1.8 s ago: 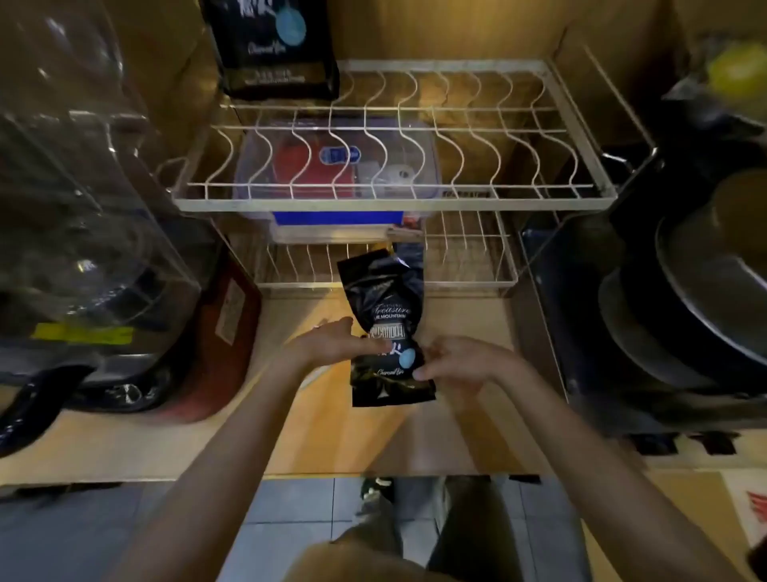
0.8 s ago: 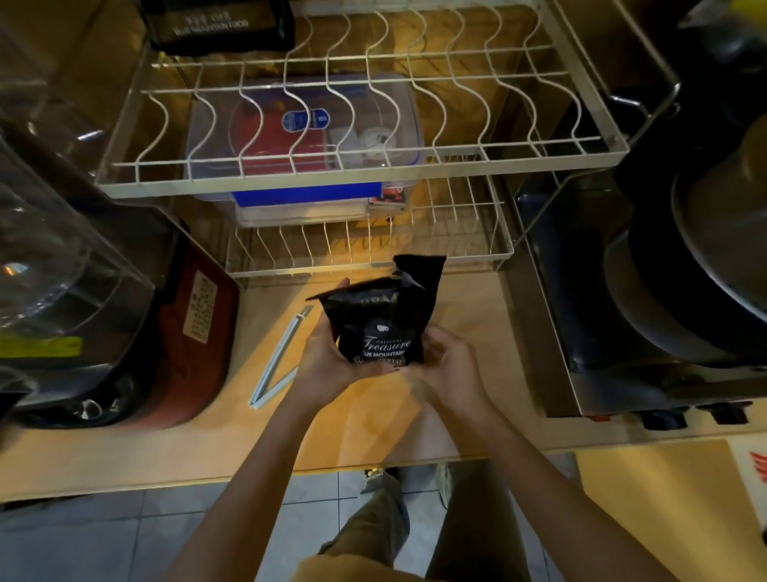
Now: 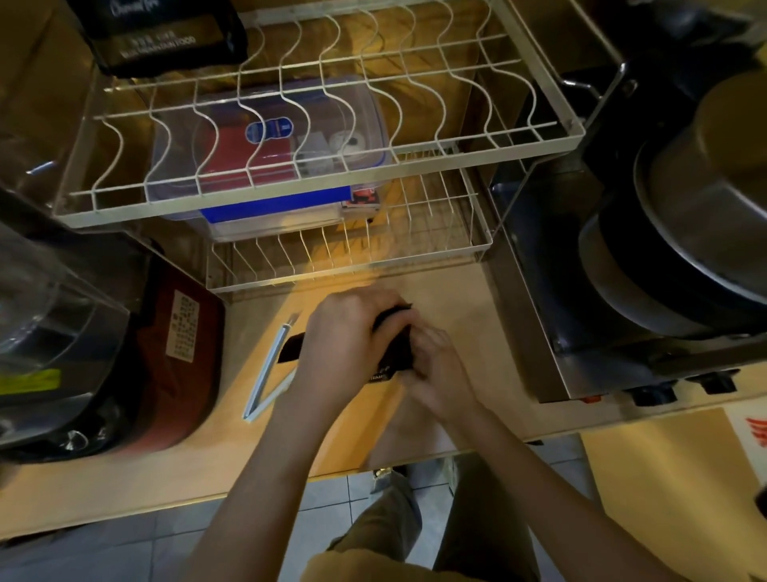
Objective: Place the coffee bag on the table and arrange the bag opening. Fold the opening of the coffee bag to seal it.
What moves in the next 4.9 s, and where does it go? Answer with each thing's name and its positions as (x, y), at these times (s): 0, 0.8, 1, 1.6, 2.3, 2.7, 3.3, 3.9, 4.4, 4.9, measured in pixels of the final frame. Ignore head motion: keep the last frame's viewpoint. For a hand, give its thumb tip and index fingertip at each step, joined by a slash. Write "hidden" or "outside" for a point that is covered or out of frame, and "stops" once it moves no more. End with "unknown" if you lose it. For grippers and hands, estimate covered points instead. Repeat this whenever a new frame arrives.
black coffee bag: (381, 346) (358, 354) (357, 350) (363, 350) (359, 351) (365, 348) (360, 339) (360, 319) (388, 310) (384, 312)
left hand: (415, 308)/(411, 306) (357, 315)/(368, 308) (356, 299)/(362, 300) (366, 296)/(374, 303) (374, 294)/(378, 302) (394, 287)/(387, 301) (374, 288)/(387, 255) (346, 389)/(324, 372) (360, 373)/(339, 358) (360, 373)/(343, 347)
right hand: (401, 370)/(394, 328) (396, 339)/(390, 333) (403, 339)/(396, 328) (407, 359)/(410, 365) (393, 372)/(388, 353) (404, 365)/(404, 371) (389, 385)/(380, 299) (399, 361)/(386, 305) (417, 358)/(416, 313) (343, 315)/(336, 318)

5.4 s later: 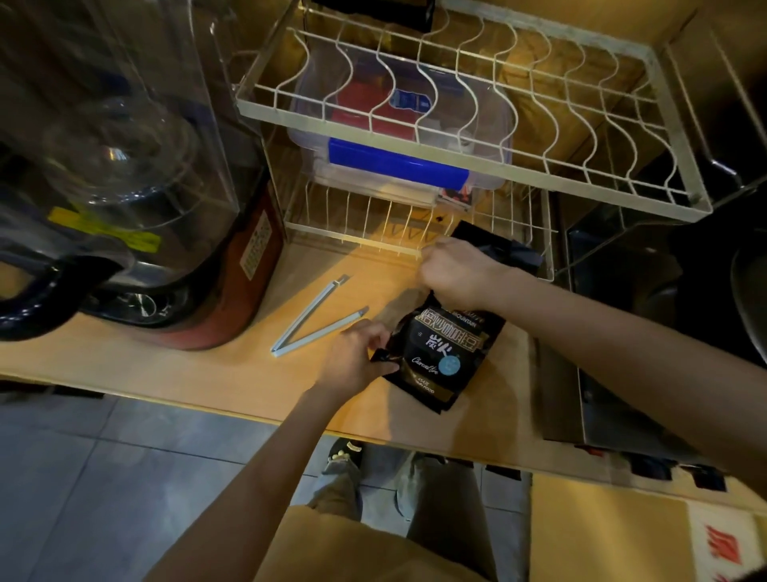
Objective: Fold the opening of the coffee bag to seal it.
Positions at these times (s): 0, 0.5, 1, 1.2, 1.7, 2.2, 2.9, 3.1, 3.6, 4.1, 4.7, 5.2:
black coffee bag: (457, 322) (469, 315) (459, 308) (454, 306) (459, 299) (447, 302) (456, 319) (453, 321) (454, 327) stops
left hand: (395, 368)/(385, 351) (391, 368)/(376, 365) (404, 382)/(392, 376) (399, 386)/(396, 378) (384, 347)/(369, 345) (419, 373)/(386, 291) (421, 367)/(406, 309) (410, 366)/(400, 311) (416, 373)/(410, 316) (417, 371)/(406, 322) (437, 359)/(420, 296) (430, 334)/(429, 296)
right hand: (435, 280)/(431, 284) (443, 278)/(443, 280) (434, 273)/(434, 279) (429, 273)/(431, 278) (426, 306)/(436, 315) (447, 295)/(449, 307) (461, 280)/(458, 272) (456, 271)/(453, 271) (433, 311)/(444, 290) (471, 282)/(464, 273) (470, 308)/(451, 287) (461, 274)/(447, 269)

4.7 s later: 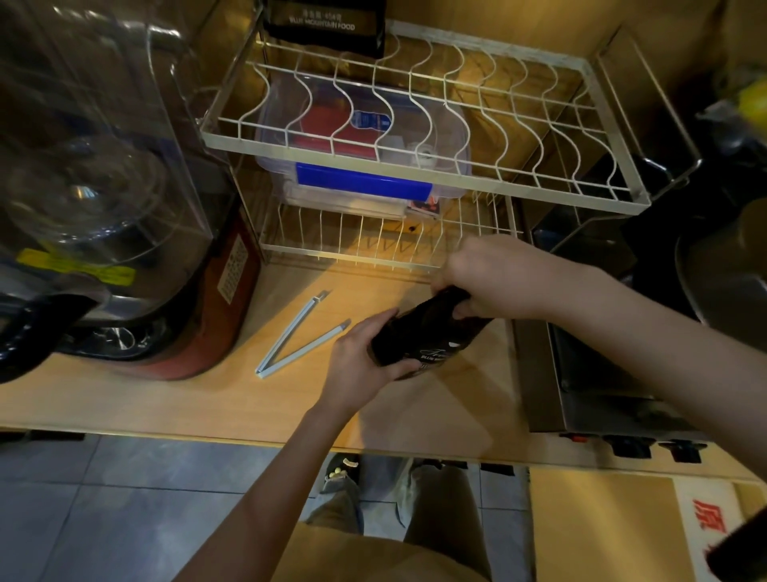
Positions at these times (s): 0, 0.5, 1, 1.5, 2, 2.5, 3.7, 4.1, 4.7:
black coffee bag: (434, 326) (434, 328) (426, 312) (419, 318) (406, 309) (407, 313) (412, 313) (415, 315) (417, 318)
left hand: (419, 364)/(397, 305) (410, 341)/(405, 304) (382, 302)/(389, 300) (381, 313)/(386, 313) (390, 288)/(395, 276) (397, 296)/(402, 283) (399, 293)/(401, 284) (402, 287)/(405, 275) (385, 273)/(386, 237)
right hand: (443, 312)/(424, 294) (431, 280)/(418, 277) (467, 295)/(459, 245) (433, 350)/(436, 306) (424, 334)/(437, 278) (422, 343)/(443, 280) (432, 305)/(424, 305) (450, 289)/(437, 293) (458, 293)/(489, 260)

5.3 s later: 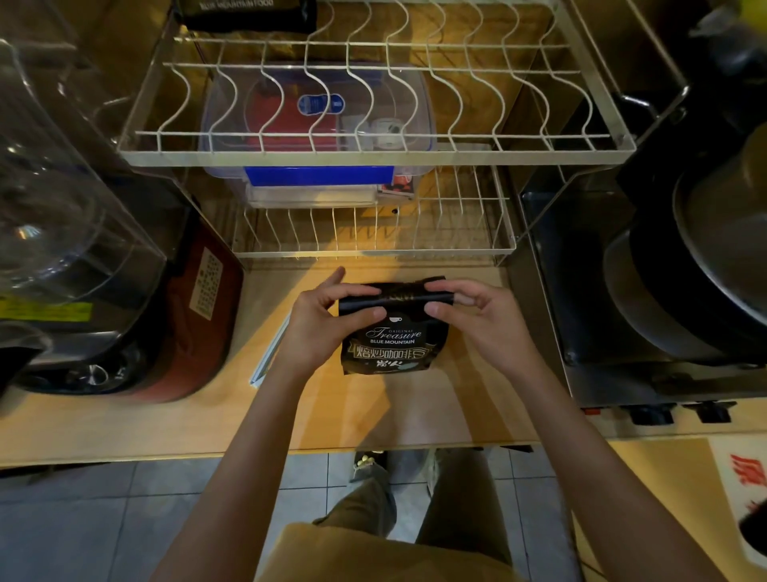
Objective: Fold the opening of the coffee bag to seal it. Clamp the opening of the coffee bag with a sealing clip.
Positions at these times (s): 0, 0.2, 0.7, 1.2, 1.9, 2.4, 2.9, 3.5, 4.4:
light blue sealing clip: (270, 352) (270, 352) (270, 352) (270, 352) (290, 340) (314, 287) (385, 307) (405, 309) (437, 306)
left hand: (383, 313)/(382, 286) (380, 310)/(383, 290) (370, 297)/(375, 289) (370, 283)/(376, 276) (275, 390)/(271, 373) (291, 318)/(298, 311) (360, 308)/(363, 274) (364, 305)/(375, 276) (401, 309)/(411, 268)
right hand: (430, 307)/(425, 280) (429, 304)/(427, 283) (427, 298)/(424, 286) (427, 293)/(426, 288) (426, 291)/(422, 285) (428, 290)/(424, 286) (422, 293)/(424, 286) (436, 317)/(434, 276) (432, 309)/(430, 284)

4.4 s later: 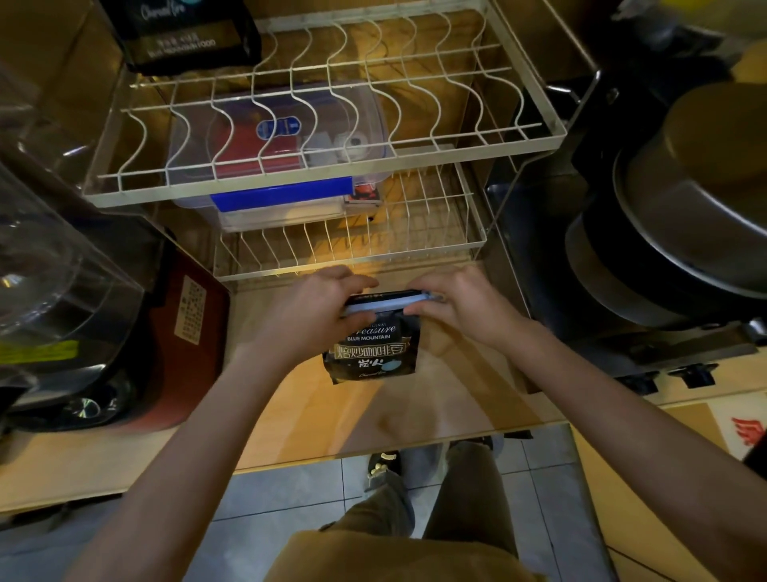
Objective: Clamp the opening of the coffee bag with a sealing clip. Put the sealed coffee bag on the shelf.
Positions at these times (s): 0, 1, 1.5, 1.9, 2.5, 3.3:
black coffee bag: (374, 338) (376, 338) (373, 342) (370, 340) (362, 289) outside
light blue sealing clip: (386, 302) (387, 295) (378, 301) (372, 306) (356, 235) outside
left hand: (373, 311)/(380, 271) (401, 297)/(403, 281) (395, 314)/(396, 259) (350, 399)/(343, 334) (334, 356)/(331, 292) outside
right hand: (404, 308)/(401, 285) (416, 297)/(421, 288) (397, 391)/(391, 326) (395, 385)/(398, 329) (396, 346)/(393, 273) outside

